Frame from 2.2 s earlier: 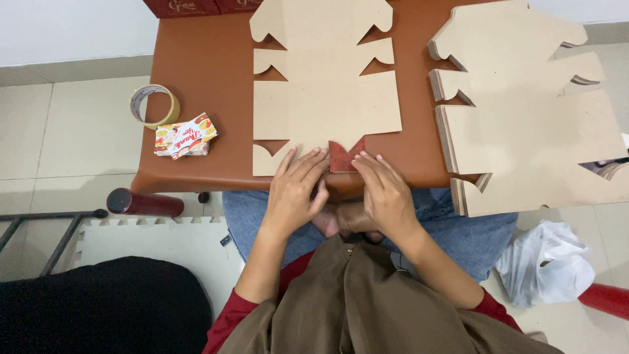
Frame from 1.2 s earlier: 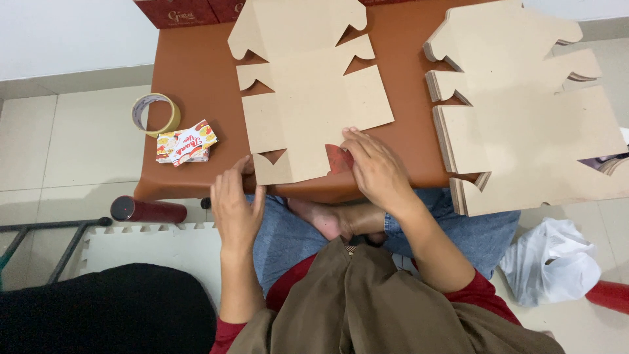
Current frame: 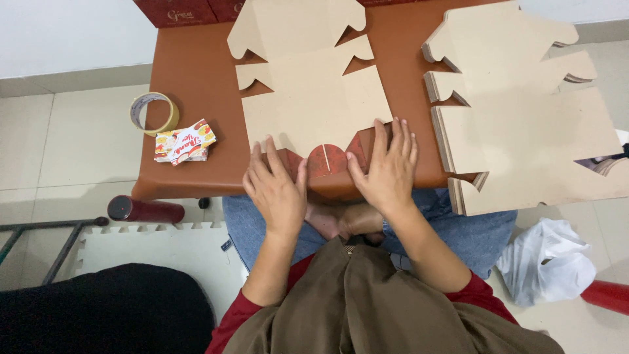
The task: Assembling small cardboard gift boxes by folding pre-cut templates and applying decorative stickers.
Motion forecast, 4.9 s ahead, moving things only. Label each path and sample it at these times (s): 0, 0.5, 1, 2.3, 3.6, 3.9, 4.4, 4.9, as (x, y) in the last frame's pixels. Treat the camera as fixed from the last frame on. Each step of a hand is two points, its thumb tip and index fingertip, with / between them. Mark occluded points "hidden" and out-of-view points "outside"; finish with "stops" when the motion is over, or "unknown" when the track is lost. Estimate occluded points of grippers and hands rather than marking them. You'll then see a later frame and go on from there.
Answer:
red and tan cardboard gift box: (309, 90) (303, 91) (303, 87) (331, 114) (338, 111) (338, 111) (341, 111) (337, 117)
left hand: (308, 158)/(271, 139) (306, 160)/(267, 134) (304, 163)/(261, 129) (315, 128)/(298, 101) (323, 97)/(316, 77) (322, 94)/(316, 84) (323, 96)/(313, 71) (338, 63)/(341, 42)
right hand: (348, 157)/(377, 122) (354, 156)/(341, 131) (338, 106)/(319, 82) (355, 147)/(366, 123) (366, 99)/(372, 80) (365, 102)/(362, 80) (373, 60)/(374, 40) (373, 67)/(368, 50)

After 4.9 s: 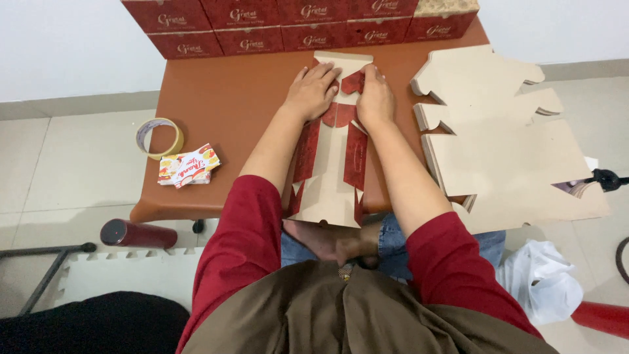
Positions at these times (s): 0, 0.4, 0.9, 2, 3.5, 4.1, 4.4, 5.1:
red and tan cardboard gift box: (334, 136) (333, 137) (308, 104) (294, 104) (321, 135) (325, 129) (327, 127) (325, 123)
left hand: (335, 87)/(338, 68) (303, 89)/(284, 76) (247, 110)/(229, 113) (329, 124)/(333, 124) (300, 193)/(295, 194) (312, 177)/(304, 166) (311, 171)/(307, 176) (316, 172)/(309, 178)
right hand: (368, 91)/(363, 75) (392, 69)/(387, 56) (408, 60)/(403, 63) (351, 128)/(349, 131) (322, 170)/(322, 167) (344, 148)/(331, 140) (373, 141)/(369, 127) (344, 154)/(337, 153)

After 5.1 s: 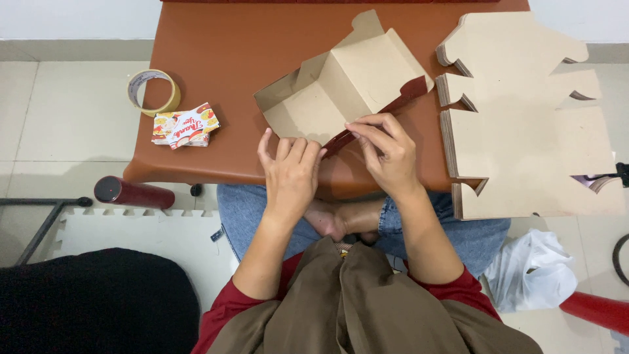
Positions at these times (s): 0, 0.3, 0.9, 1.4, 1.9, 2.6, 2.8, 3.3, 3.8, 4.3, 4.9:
red and tan cardboard gift box: (339, 93) (335, 90) (329, 110) (324, 103) (326, 104) (325, 88) (327, 77) (318, 74) stops
left hand: (324, 147)/(316, 153) (332, 152)/(322, 155) (304, 141)/(319, 128) (264, 101)/(273, 107) (296, 130)/(303, 132) (312, 160)/(308, 130) (305, 147)/(303, 121) (309, 147)/(299, 112) (299, 148)/(297, 116) (305, 151)/(296, 120) (297, 146)/(277, 110)
right hand: (357, 130)/(349, 128) (350, 137)/(335, 137) (340, 174)/(337, 154) (331, 170)/(324, 161) (331, 164)/(325, 156) (307, 170)/(316, 138) (327, 151)/(327, 119) (331, 152)/(330, 120) (343, 148)/(342, 115) (349, 152)/(345, 120) (340, 148)/(339, 119)

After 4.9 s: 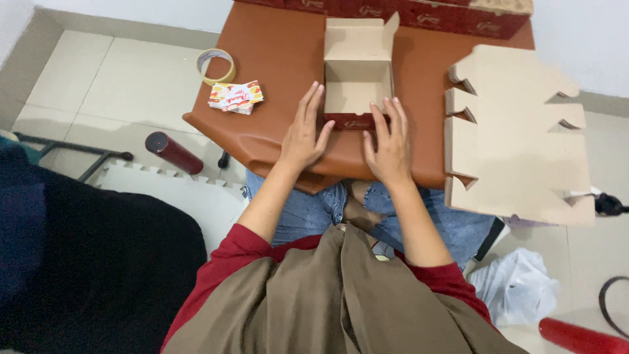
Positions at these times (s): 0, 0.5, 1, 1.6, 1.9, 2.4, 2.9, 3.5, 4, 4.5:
red and tan cardboard gift box: (359, 74) (365, 75) (365, 75) (365, 75) (365, 75) (365, 75) (365, 75) (372, 72) (365, 87) (365, 97)
Thank You card: (241, 96) (238, 89) (240, 84) (368, 123) (377, 103) (370, 97) (364, 86) stops
left hand: (331, 122)/(323, 88) (269, 102)/(243, 73) (241, 72)/(239, 79) (340, 129)/(352, 125) (351, 108)/(347, 86) (347, 88)/(340, 69) (350, 75)/(356, 74) (355, 23)/outside (325, 73)/(325, 38) (326, 97)/(326, 64)
right hand: (366, 132)/(371, 105) (360, 126)/(368, 100) (362, 124)/(369, 98) (389, 115)/(389, 89) (393, 102)/(406, 79) (386, 108)/(387, 110) (384, 87)/(379, 90) (412, 20)/outside (405, 82)/(416, 61) (399, 99)/(409, 75)

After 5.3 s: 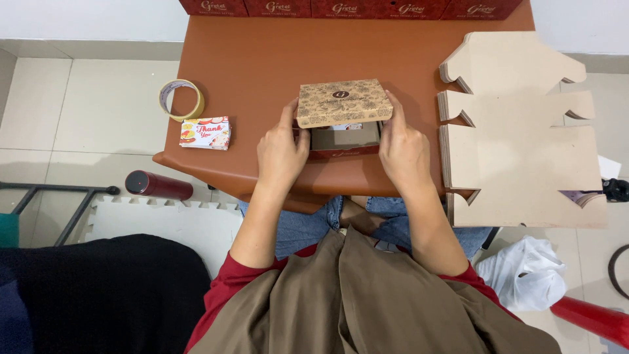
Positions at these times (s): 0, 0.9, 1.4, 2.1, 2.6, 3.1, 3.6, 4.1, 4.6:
red and tan cardboard gift box: (344, 117) (339, 121) (334, 113) (331, 122) (331, 123) (360, 113) (369, 121) stops
Thank You card: (340, 126) (329, 125) (328, 117) (331, 131) (331, 131) hidden hidden hidden hidden
left hand: (305, 131)/(299, 101) (376, 145)/(358, 126) (356, 138)/(348, 127) (294, 153)/(281, 150) (297, 132)/(286, 100) (325, 128)/(330, 100) (339, 146)/(341, 113) (334, 143)/(333, 111) (348, 157)/(335, 104)
right hand: (391, 123)/(387, 91) (381, 121)/(374, 80) (372, 124)/(364, 91) (367, 136)/(362, 98) (315, 167)/(331, 153) (344, 154)/(340, 143) (345, 151)/(360, 157) (343, 148)/(363, 154) (348, 159)/(365, 150)

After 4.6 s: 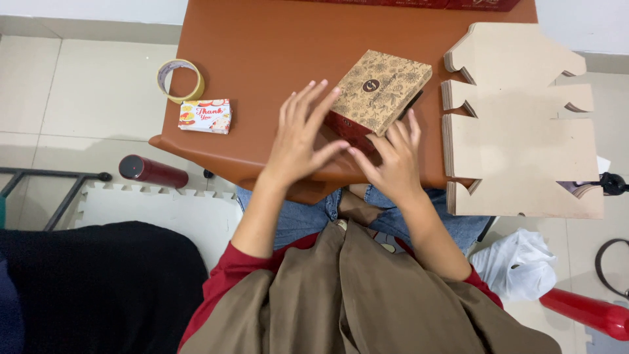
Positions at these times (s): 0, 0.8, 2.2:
red and tan cardboard gift box: (378, 101) (348, 102) (364, 102)
left hand: (351, 144)/(340, 89) (314, 127)/(314, 95) (326, 135)/(333, 129)
right hand: (350, 147)/(367, 138) (399, 116)/(382, 93) (400, 143)/(394, 131)

